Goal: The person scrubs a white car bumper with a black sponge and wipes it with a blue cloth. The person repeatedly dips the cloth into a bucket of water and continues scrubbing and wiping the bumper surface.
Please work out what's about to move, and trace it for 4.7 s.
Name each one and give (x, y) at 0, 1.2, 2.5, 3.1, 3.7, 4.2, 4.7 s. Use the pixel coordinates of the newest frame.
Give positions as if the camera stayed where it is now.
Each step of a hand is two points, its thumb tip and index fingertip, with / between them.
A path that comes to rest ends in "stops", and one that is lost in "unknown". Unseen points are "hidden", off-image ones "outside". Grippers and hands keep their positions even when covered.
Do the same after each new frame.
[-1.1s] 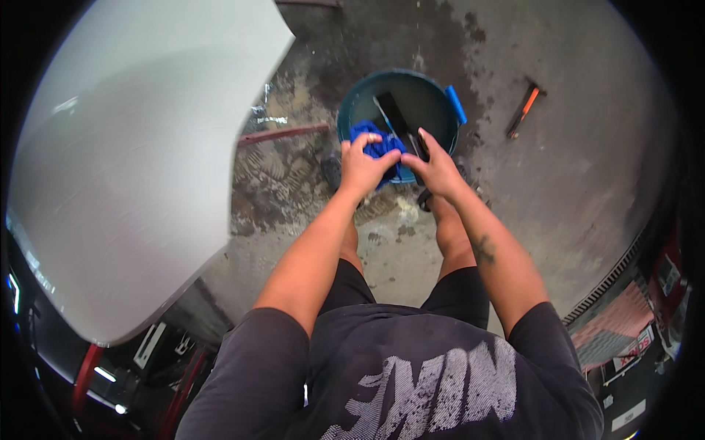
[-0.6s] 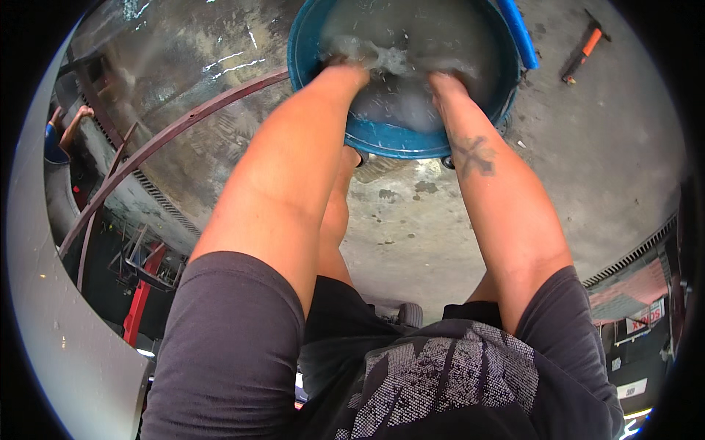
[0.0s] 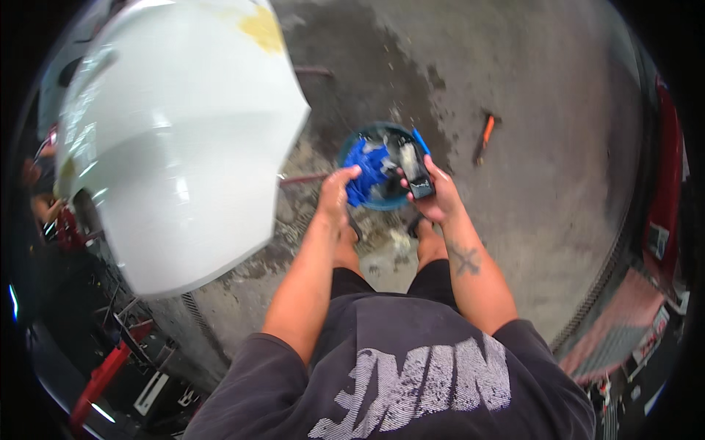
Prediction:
blue cloth: (365, 169) (66, 144) (69, 104) (61, 138) (61, 148) stops
black sponge block: (415, 169) (469, 259) (134, 203) stops
left hand: (360, 170)/(364, 168) (72, 141)/(65, 136) (102, 120)/(91, 88) (74, 151)/(65, 129) (90, 139)/(72, 120) (92, 132)/(70, 125) (111, 122)/(95, 84)
right hand: (426, 155)/(406, 158) (464, 252)/(482, 245) (134, 202)/(129, 190) stops

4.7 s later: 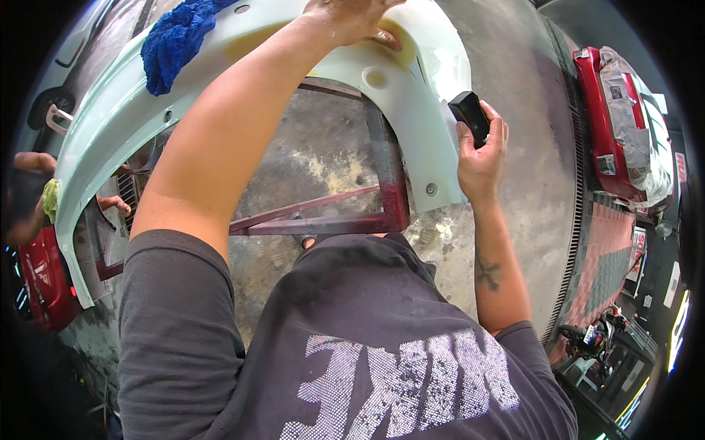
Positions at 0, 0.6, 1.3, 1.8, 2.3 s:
black sponge block: (470, 118) (468, 117) (470, 119) (459, 96) (406, 74)
left hand: (381, 41)/outside (395, 54)/(417, 23) (318, 41)/outside (331, 12)/outside (320, 4)/(305, 5)
right hand: (461, 122)/(480, 104) (460, 122)/(480, 104) (461, 124)/(480, 106) (468, 116)/(458, 75) (430, 77)/(402, 67)

